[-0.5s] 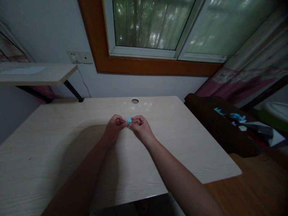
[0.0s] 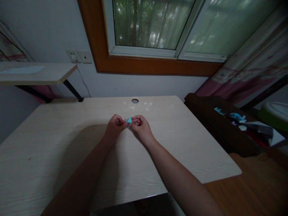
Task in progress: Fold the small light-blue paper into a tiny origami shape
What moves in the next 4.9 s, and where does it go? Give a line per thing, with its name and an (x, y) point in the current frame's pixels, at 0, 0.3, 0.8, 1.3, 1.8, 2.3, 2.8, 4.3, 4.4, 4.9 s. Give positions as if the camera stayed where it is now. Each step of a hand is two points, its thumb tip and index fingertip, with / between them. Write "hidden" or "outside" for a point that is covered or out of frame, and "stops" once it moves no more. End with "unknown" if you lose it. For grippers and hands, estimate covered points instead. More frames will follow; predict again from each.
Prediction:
left hand: (128, 124)/(122, 122) (128, 124)/(122, 123) (128, 123)/(127, 124) (127, 122)/(127, 123) (128, 122)/(126, 116) (128, 123)/(126, 116) (126, 122)/(125, 119) (128, 122)/(126, 121) stops
right hand: (129, 124)/(133, 119) (129, 124)/(134, 120) (130, 123)/(135, 120) (130, 123)/(134, 118) (130, 123)/(133, 121) (130, 124)/(133, 123) (131, 123)/(129, 122) stops

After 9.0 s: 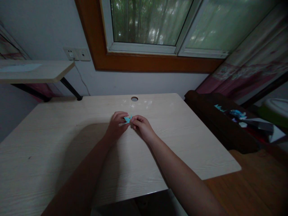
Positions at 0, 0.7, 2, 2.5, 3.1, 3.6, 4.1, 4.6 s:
left hand: (129, 124)/(128, 116) (128, 121)/(126, 118) (127, 121)/(126, 122) stops

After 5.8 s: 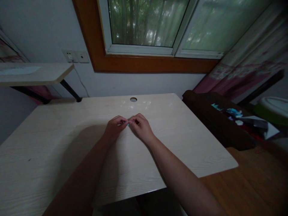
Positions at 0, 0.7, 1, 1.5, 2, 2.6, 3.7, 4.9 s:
right hand: (131, 122)/(130, 122) (131, 122)/(129, 124) (132, 123)/(130, 123) (136, 119)/(135, 120) (132, 121)/(131, 123) (133, 121)/(131, 123) (133, 121)/(132, 122) (129, 122)/(128, 122)

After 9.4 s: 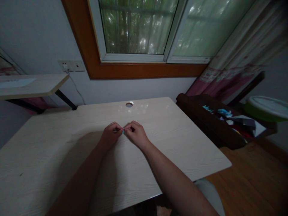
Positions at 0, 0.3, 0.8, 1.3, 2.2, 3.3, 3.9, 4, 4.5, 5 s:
right hand: (126, 129)/(125, 130) (125, 128)/(125, 129) (129, 125)/(126, 125) (127, 127)/(125, 127) (126, 129)/(125, 128) (126, 127)/(124, 125) (126, 127)/(125, 128) (126, 127)/(124, 127) (125, 129)/(126, 130) (126, 128)/(126, 129)

